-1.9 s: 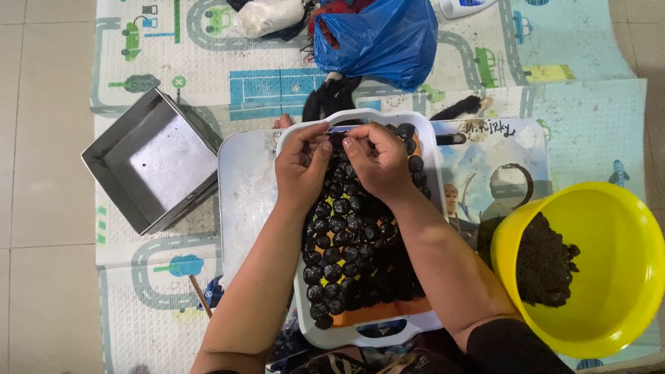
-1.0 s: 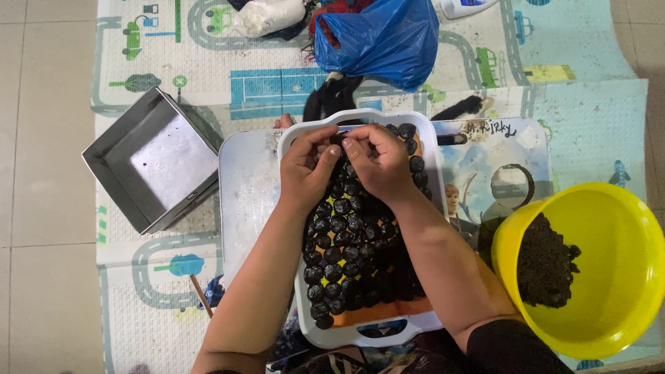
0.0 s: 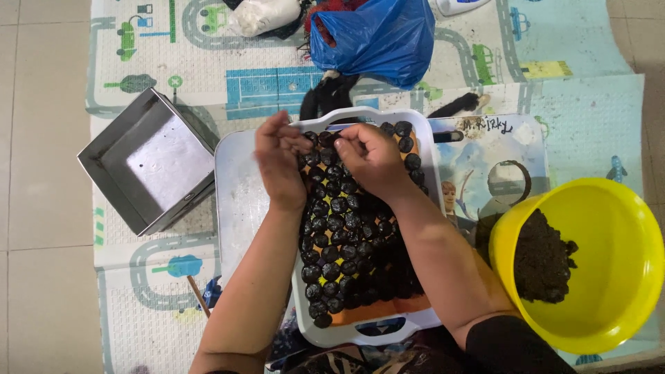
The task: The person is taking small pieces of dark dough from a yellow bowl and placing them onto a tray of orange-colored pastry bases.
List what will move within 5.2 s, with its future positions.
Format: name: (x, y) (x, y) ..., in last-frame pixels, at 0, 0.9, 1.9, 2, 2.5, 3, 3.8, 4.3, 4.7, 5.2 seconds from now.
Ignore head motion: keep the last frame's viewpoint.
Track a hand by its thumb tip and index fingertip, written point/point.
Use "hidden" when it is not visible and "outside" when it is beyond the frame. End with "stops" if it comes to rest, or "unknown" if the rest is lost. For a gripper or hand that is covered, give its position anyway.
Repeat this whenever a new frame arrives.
small dark dough piece: (335, 138) (302, 163) (309, 177) stops
left hand: (251, 152)/(286, 114) (225, 168)/(242, 113) (234, 168)/(282, 140) (236, 169)/(284, 144) (241, 169)/(286, 151) (249, 159)/(289, 148) stops
right hand: (338, 145)/(340, 140) (314, 174)/(308, 157) (577, 276)/(589, 285) (594, 271)/(610, 263) (542, 289)/(542, 280) (530, 289)/(532, 283) (529, 288)/(531, 273) (537, 292)/(532, 270) (533, 296)/(528, 282) (536, 302)/(533, 285)

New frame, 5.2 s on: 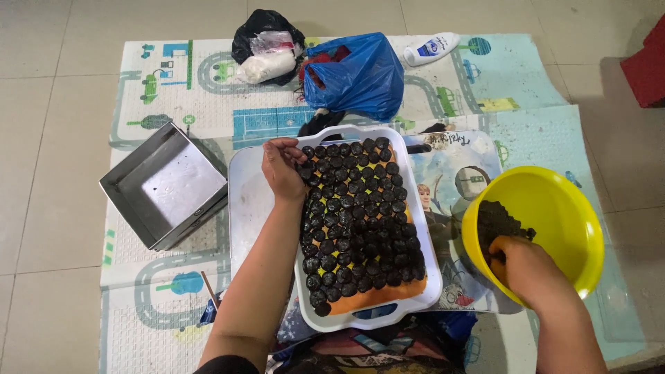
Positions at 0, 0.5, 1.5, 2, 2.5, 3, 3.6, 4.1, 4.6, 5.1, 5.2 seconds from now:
small dark dough piece: hidden hidden hidden hidden hidden hidden (552, 252) (578, 243) (567, 243) (557, 242) (553, 240)
right hand: (498, 267)/(494, 256) (497, 263)/(496, 241) (483, 259)/(480, 249) (484, 259)/(476, 243) (482, 254)/(477, 246) (485, 256)/(480, 250) (549, 230)/(553, 223) (587, 232)/(589, 223) (583, 215)/(572, 243) (562, 232)/(562, 208) (558, 228)/(557, 204)

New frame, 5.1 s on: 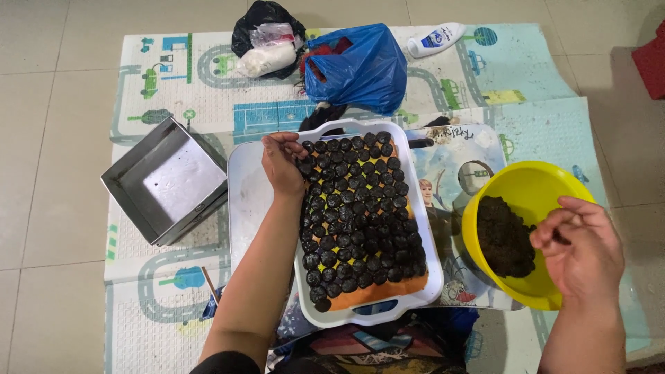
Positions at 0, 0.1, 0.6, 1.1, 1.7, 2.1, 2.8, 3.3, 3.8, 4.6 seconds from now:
small dark dough piece: (560, 237) (556, 235) (580, 246) (565, 234) (549, 222) (575, 226) (420, 170) (325, 136) stops
left hand: (261, 141)/(293, 138) (262, 140)/(293, 137) (262, 141)/(293, 137) (261, 142)/(292, 138) (260, 142)/(293, 137) (261, 141)/(290, 138) (282, 139)/(296, 126) (316, 137)/(319, 119) (315, 139)/(324, 141) (323, 135)/(325, 148)
right hand: (565, 226)/(565, 202) (561, 223)/(561, 198) (595, 219)/(575, 230) (552, 233)/(535, 221) (538, 225)/(538, 205) (565, 230)/(563, 218) (330, 166)/(319, 146) (317, 134)/(315, 127) (317, 139)/(315, 126) (316, 141)/(313, 126)

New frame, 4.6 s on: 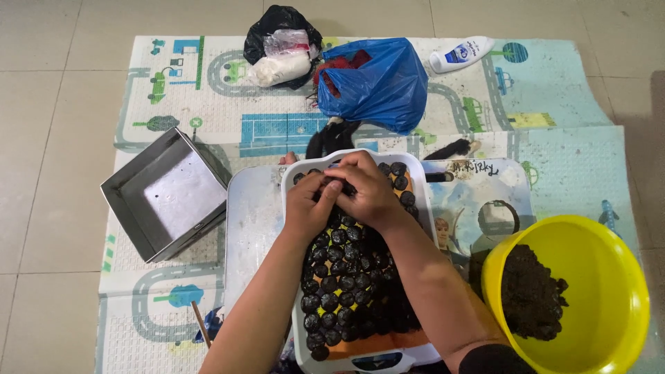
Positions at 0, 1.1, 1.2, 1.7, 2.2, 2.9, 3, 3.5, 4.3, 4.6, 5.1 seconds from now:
small dark dough piece: (338, 183) (336, 181) (335, 181) (333, 182) (333, 182) (335, 184) (338, 184) (329, 175) (328, 169) stops
left hand: (335, 181)/(336, 193) (325, 179)/(333, 180) (327, 179)/(331, 181) (319, 179)/(330, 182) (322, 178)/(332, 184) (329, 183)/(333, 187) (332, 181)/(333, 190) (329, 173)/(334, 185) (316, 171)/(320, 159) (318, 172)/(317, 165) (324, 173)/(322, 161)
right hand: (327, 186)/(324, 170) (327, 182)/(320, 168) (322, 187)/(318, 162) (323, 186)/(319, 168) (326, 183)/(321, 167) (324, 185)/(318, 168) (324, 184)/(320, 167) (320, 184)/(318, 159) (334, 173)/(329, 157) stops

